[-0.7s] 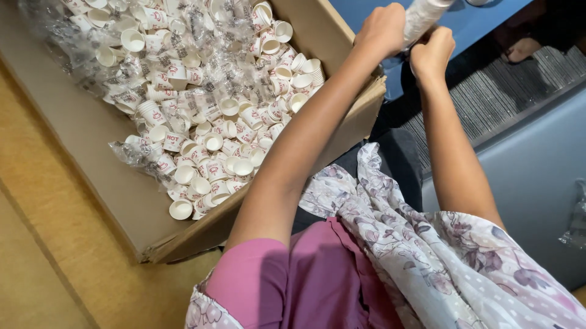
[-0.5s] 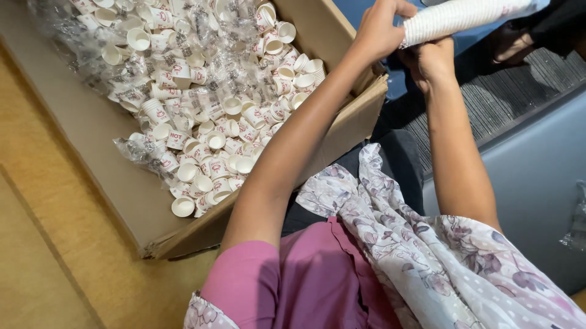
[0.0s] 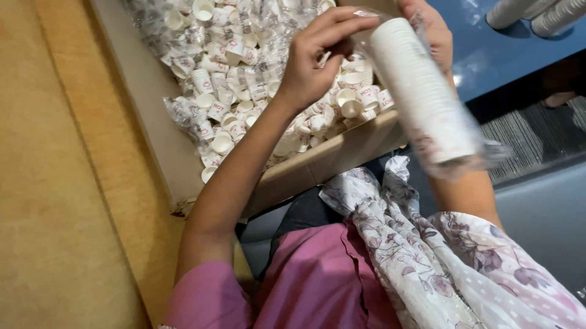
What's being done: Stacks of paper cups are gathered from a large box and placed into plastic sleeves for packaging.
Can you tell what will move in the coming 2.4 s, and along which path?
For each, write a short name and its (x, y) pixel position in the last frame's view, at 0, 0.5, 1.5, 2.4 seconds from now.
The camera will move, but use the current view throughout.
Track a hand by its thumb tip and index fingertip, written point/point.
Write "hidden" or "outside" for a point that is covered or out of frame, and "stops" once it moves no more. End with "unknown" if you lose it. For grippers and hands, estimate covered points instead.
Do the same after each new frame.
stack of paper cups in a clear plastic sleeve: (423, 91) (313, 61) (291, 84) (286, 92)
left hand: (344, 52)/(375, 28) (241, 35)/(232, 19) (253, 32)/(268, 39) (270, 24)/(267, 48)
right hand: (394, 30)/(378, 5) (307, 3)/outside outside/(303, 5) (266, 11)/(263, 33)

